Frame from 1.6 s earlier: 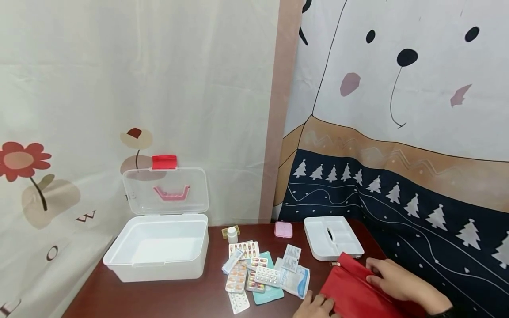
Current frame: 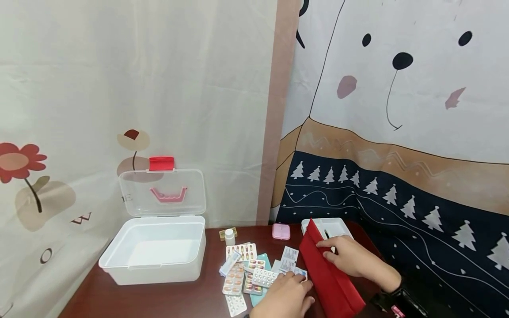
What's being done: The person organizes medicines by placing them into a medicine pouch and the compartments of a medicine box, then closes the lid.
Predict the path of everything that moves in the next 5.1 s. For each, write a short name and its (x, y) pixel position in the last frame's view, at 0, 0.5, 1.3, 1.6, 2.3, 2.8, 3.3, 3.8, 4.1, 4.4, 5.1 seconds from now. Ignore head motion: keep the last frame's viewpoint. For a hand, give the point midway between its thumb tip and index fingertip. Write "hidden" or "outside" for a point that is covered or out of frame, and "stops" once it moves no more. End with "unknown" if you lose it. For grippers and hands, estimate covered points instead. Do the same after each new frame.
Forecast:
red zipper pouch: (330, 276) (321, 277) (317, 272) (319, 274) (321, 270) stops
white twin sachet: (289, 259) (289, 259) (289, 259) (289, 259) (289, 259) (292, 256) (292, 254) (290, 253) (290, 247) (283, 246) (308, 263)
left hand: (316, 298) (316, 281) (305, 281) (304, 282) (291, 266) (287, 259) (290, 259) (289, 258) (285, 250) (279, 242) (305, 263)
right hand: (322, 254) (310, 258) (317, 256) stops

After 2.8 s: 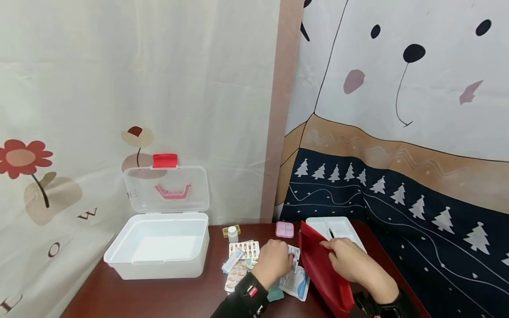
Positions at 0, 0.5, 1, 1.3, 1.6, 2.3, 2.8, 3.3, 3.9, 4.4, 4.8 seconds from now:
white twin sachet: (294, 255) (295, 253) (293, 252) (292, 246) (286, 246) (311, 264) (313, 269) (316, 280) stops
left hand: (290, 259) (293, 258) (292, 257) (288, 249) (282, 241) (308, 263) (311, 265) (312, 261) (291, 262) (294, 275) (292, 275)

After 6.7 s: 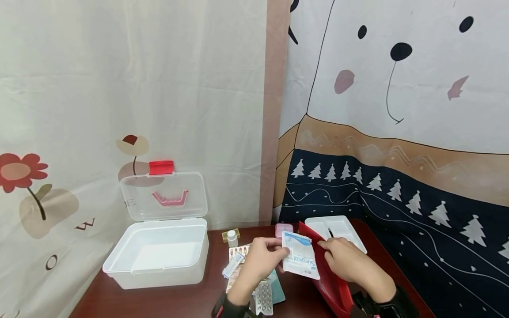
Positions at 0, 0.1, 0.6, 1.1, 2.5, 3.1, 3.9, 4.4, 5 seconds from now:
white and blue surgical packet: (300, 255) (301, 258) (314, 269) (319, 275) (317, 279) stops
blister pack of white tablets: (264, 299) (264, 299) (264, 299) (264, 299) (265, 297) (266, 299) (270, 275) (282, 264) (313, 264)
left hand: (290, 251) (292, 253) (311, 262) (318, 267) (260, 289) (256, 294) (266, 267) (277, 256) (306, 255)

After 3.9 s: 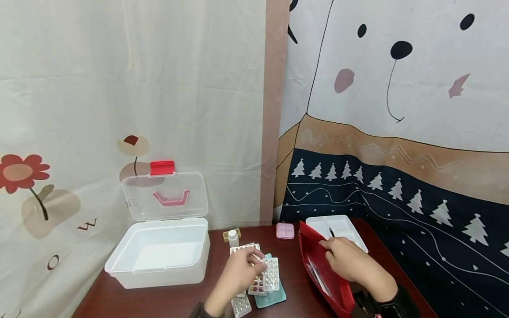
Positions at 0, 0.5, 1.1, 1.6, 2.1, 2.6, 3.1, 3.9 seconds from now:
blister pack of white tablets: (270, 275) (283, 263) (313, 263) (325, 279) (323, 284) stops
left hand: (267, 267) (277, 255) (307, 255) (322, 267) (323, 269) (298, 266) (262, 258) (258, 275)

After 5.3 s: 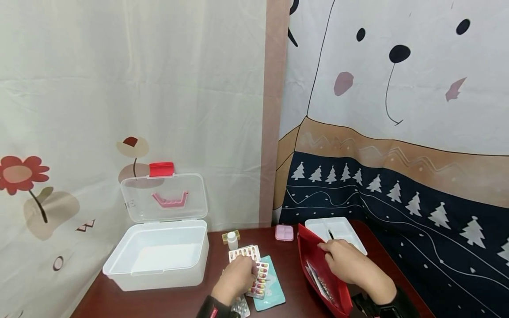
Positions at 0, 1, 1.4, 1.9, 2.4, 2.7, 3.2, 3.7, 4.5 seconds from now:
small blister pack of capsules: (262, 268) (270, 263) (305, 260) (312, 267) hidden hidden hidden hidden hidden
left hand: (255, 280) (266, 266) (299, 256) (317, 262) (316, 261) (300, 253) (254, 257) (233, 270) (229, 270)

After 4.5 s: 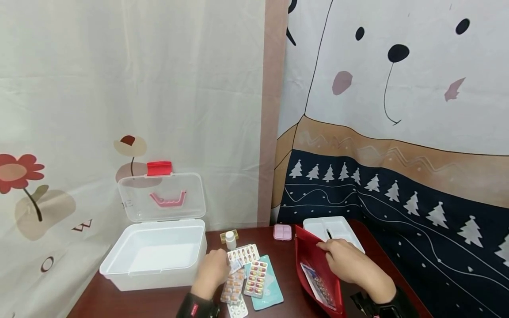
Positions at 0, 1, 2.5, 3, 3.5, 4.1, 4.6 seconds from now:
pale blue bandage strip: (235, 266) (253, 254) hidden hidden hidden hidden hidden
left hand: (227, 269) (250, 257) (314, 267) (306, 265) (272, 260) (253, 269) (259, 277)

